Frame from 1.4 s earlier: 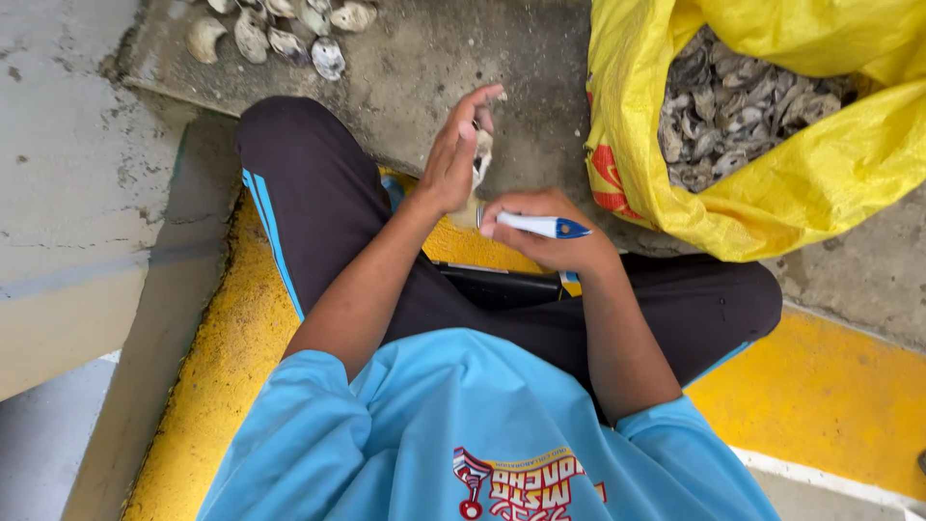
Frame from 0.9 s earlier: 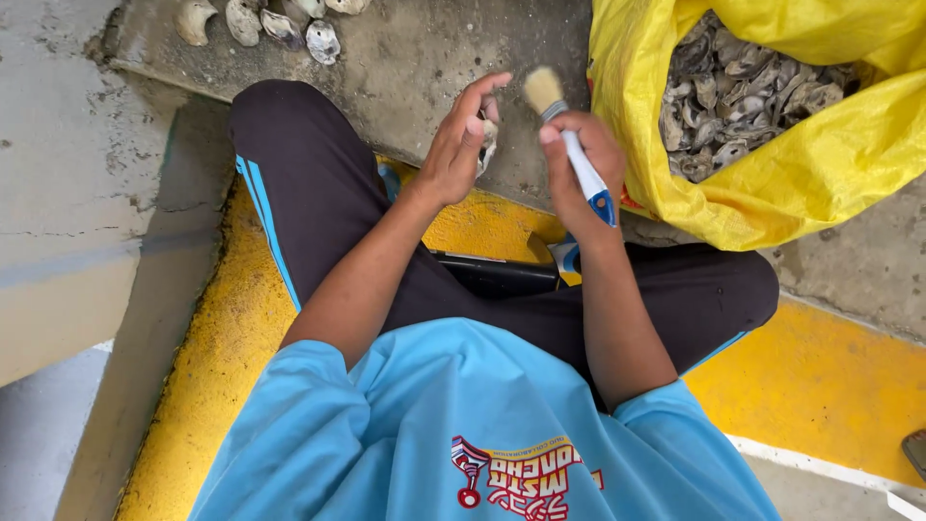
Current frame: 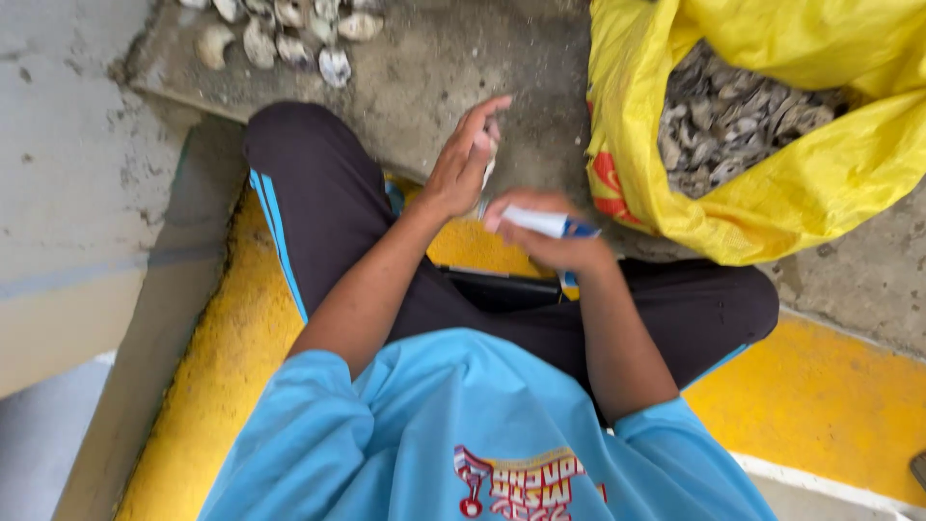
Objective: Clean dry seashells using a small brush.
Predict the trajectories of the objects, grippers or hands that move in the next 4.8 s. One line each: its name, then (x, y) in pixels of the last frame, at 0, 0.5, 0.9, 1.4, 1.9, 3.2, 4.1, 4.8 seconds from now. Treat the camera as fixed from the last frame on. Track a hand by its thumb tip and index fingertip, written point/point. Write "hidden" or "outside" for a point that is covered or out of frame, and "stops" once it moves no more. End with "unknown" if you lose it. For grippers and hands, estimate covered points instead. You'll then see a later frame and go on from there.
small brush with white and blue handle: (527, 220) (558, 164) (543, 192) (542, 196) (570, 168) stops
right hand: (504, 216)/(501, 210) (524, 170)/(523, 166) (514, 190)/(512, 186) (512, 199)/(508, 193) (540, 151)/(540, 149) (528, 175)/(523, 166) (533, 179)/(526, 174) (531, 167)/(528, 160)

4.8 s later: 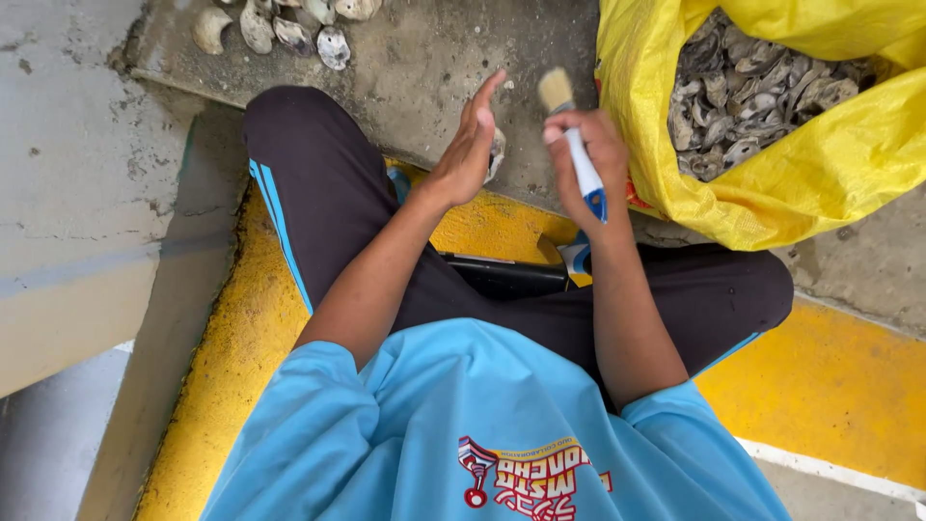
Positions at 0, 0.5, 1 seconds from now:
small brush with white and blue handle: (574, 146) (572, 188) (568, 162)
whitish oyster shell: (495, 152) (468, 159) (464, 163)
left hand: (482, 114)/(498, 72) (485, 126)/(495, 114) (486, 136)/(532, 88)
right hand: (537, 147)/(534, 140) (534, 187)/(527, 183) (546, 149)/(536, 142)

